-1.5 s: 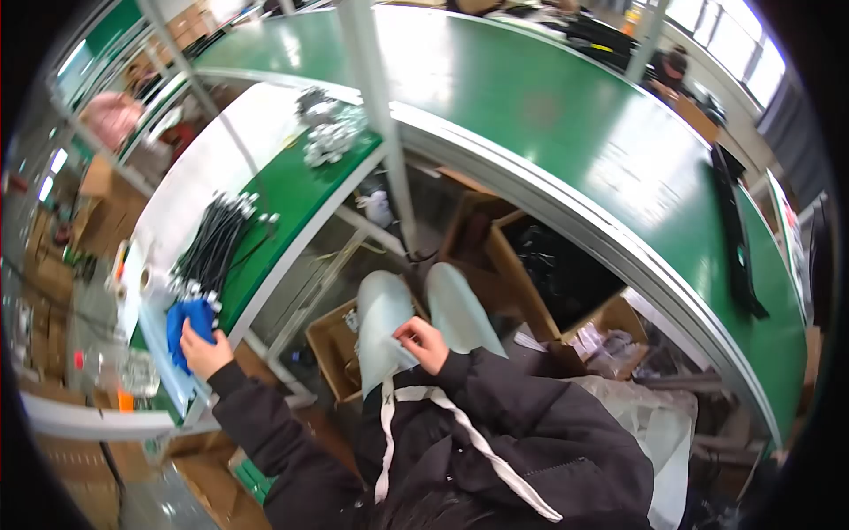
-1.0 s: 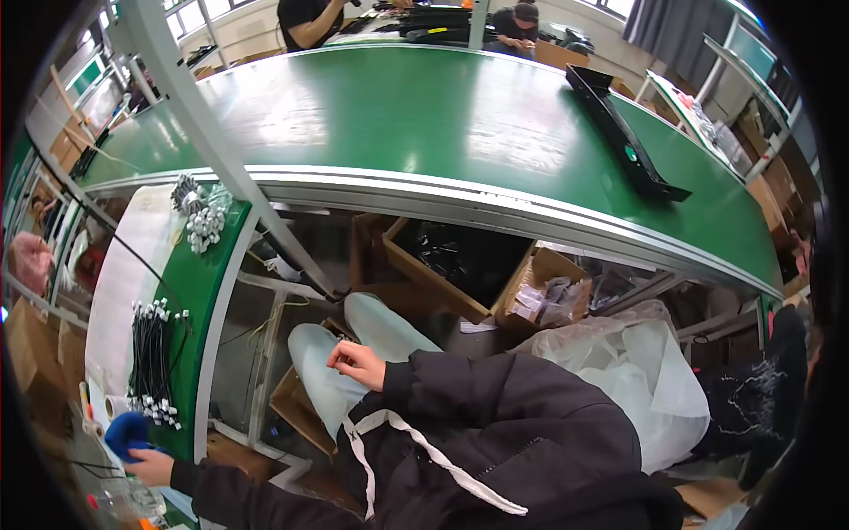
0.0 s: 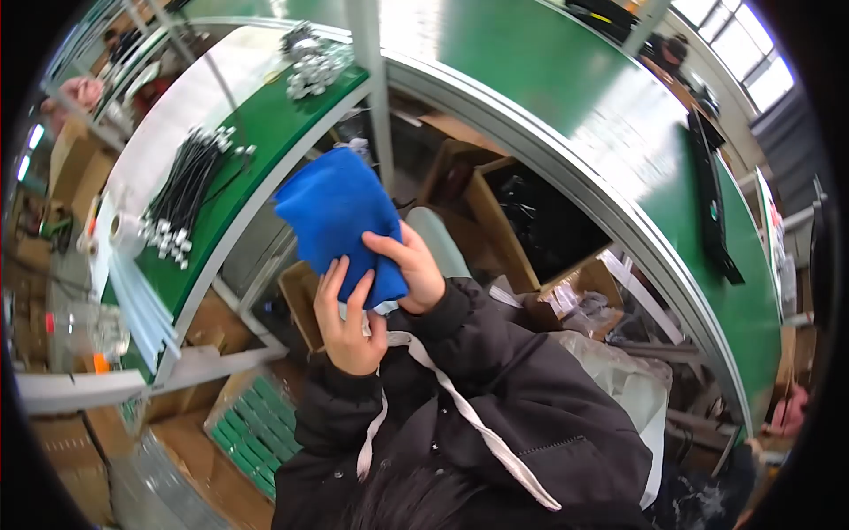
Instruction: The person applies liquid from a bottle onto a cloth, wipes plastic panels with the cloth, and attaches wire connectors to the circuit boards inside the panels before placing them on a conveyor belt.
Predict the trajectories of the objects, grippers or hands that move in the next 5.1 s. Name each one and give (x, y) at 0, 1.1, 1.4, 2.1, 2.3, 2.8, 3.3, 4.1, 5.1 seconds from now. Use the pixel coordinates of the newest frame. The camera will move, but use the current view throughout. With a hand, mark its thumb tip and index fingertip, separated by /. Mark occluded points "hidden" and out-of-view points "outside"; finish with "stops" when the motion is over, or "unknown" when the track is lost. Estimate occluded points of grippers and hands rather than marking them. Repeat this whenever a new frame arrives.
blue cloth: (342, 223) (352, 277) (355, 286) (352, 292) (341, 295) (362, 291) (383, 289) (375, 304) (309, 313)
long black plastic panel: (710, 196) (710, 196) (710, 196) (705, 162) (707, 167) (749, 255) (756, 276) (772, 272) hidden
left hand: (367, 305)/(365, 271) (313, 285)/(327, 270) (325, 285)/(344, 273) (330, 290)/(342, 276) (315, 295)/(331, 280) (341, 290)/(345, 275) (366, 289)/(365, 271) (340, 309)/(372, 282) (289, 313)/(283, 297)
right hand: (371, 235)/(357, 212) (367, 259)/(355, 242) (371, 270)/(360, 251) (691, 208)/(706, 216) (699, 211)/(713, 219) (738, 281)/(746, 290) (748, 313)/(754, 319) (465, 258)/(454, 233) (338, 301)/(329, 296)

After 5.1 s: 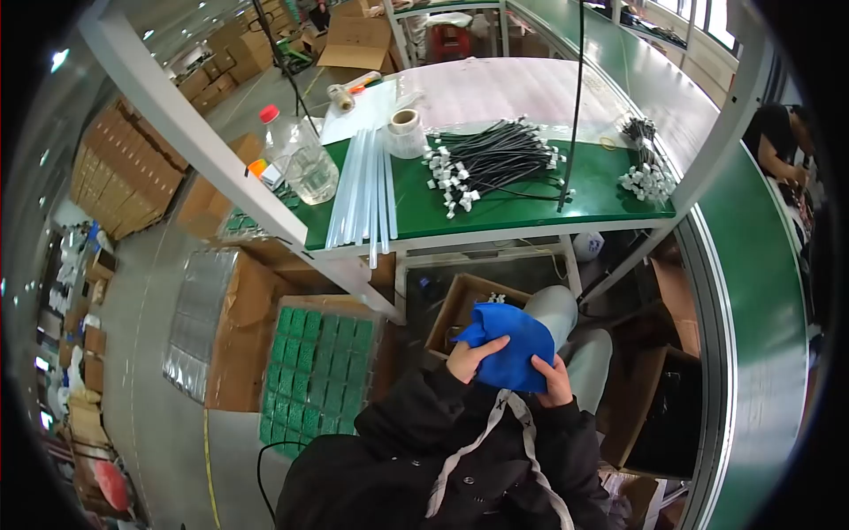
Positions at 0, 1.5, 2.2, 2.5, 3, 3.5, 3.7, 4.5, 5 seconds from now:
blue cloth: (509, 347) (542, 355) (550, 352) stops
left hand: (504, 337)/(506, 319) (528, 342)/(538, 333) (508, 330)/(542, 323) (518, 330)/(536, 328) (525, 330)/(545, 331) (520, 326)/(535, 331) (519, 326)/(534, 330) (521, 329)/(536, 337) (522, 329)/(540, 337)
right hand: (534, 359)/(527, 347) (571, 364)/(564, 348) (592, 353)/(571, 343) (593, 353)/(569, 344) (592, 354)/(571, 344) stops

